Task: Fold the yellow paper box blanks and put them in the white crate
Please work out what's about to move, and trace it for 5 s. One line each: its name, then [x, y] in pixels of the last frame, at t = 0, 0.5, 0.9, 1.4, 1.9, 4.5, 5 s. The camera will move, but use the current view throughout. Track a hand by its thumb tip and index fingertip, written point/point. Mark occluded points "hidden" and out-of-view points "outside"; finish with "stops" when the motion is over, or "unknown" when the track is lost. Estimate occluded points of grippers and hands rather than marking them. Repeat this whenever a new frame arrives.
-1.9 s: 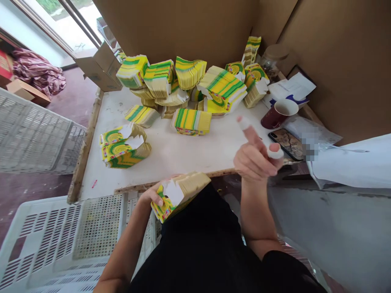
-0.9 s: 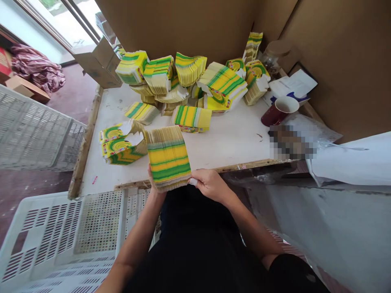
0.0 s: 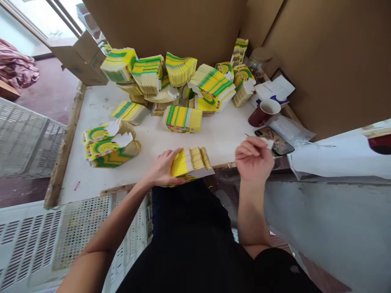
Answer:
stack of yellow paper box blanks: [190, 164] [182, 155] [182, 149] [182, 149] [182, 149] [183, 149] [179, 149]
left hand: [186, 182]/[184, 149] [179, 170]/[176, 143] [179, 162]/[176, 136] stops
right hand: [259, 136]/[263, 145] [244, 181]/[243, 184] [255, 168]/[254, 165] [255, 165]/[255, 164] unknown

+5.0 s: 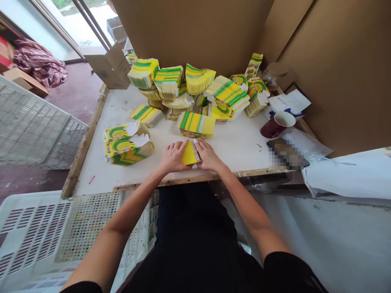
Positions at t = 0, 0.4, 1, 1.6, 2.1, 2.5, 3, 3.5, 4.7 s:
left hand: [192, 168]/[188, 140] [182, 169]/[169, 144] [187, 170]/[174, 142] [194, 167]/[188, 142] [192, 167]/[188, 142] [193, 167]/[188, 142] [194, 166]/[187, 141] [194, 159]/[179, 140] [192, 161]/[181, 143]
right hand: [193, 166]/[191, 142] [192, 166]/[192, 139] [194, 167]/[192, 140] [197, 165]/[198, 141] [211, 166]/[201, 162] [210, 168]/[200, 163] [207, 165]/[202, 166] [198, 157]/[198, 158] [207, 177]/[205, 177]

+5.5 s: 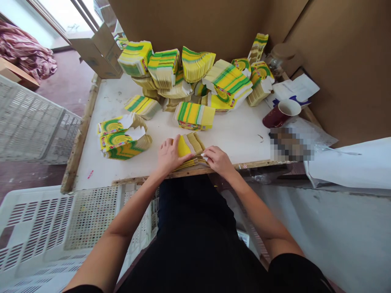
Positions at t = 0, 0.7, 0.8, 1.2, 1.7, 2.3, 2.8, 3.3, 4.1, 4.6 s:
right hand: [207, 156]/[201, 159] [199, 153]/[198, 153] [198, 153]/[197, 153] [189, 154]/[191, 157] [200, 150]/[197, 151] [205, 155]/[197, 149] [205, 153]/[199, 147] [204, 154]/[197, 146] [201, 151]/[198, 153] [197, 149]/[197, 152]

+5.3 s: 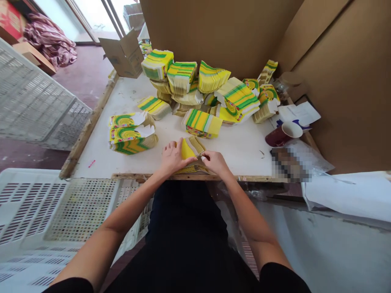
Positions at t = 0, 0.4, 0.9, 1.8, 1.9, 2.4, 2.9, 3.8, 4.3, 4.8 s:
right hand: [203, 158]/[198, 158] [204, 167]/[200, 168] [208, 159]/[200, 156] [201, 156]/[201, 157] [201, 154]/[201, 158] [192, 158]/[191, 161] [203, 171]/[200, 173] [205, 155]/[201, 157] [196, 153]/[196, 158] [198, 156]/[196, 156]

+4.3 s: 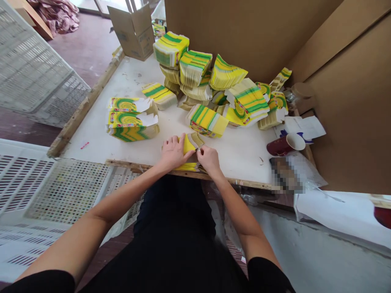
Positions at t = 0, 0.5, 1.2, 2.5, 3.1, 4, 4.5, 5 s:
right hand: [197, 151]/[196, 155] [198, 154]/[196, 153] [208, 155]/[199, 149] [196, 154]/[194, 155] [207, 154]/[200, 147] [198, 149]/[197, 153] [194, 154]/[193, 154] [203, 165]/[197, 163]

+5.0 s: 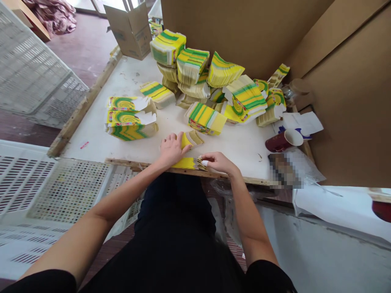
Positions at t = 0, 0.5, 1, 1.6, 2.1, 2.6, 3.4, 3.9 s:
right hand: [202, 162]/[196, 160] [205, 150]/[199, 149] [200, 147]/[198, 146] [187, 150]/[184, 154] [203, 153]/[196, 151] [204, 148]/[198, 142] [196, 146]/[196, 148] [194, 148]/[191, 146]

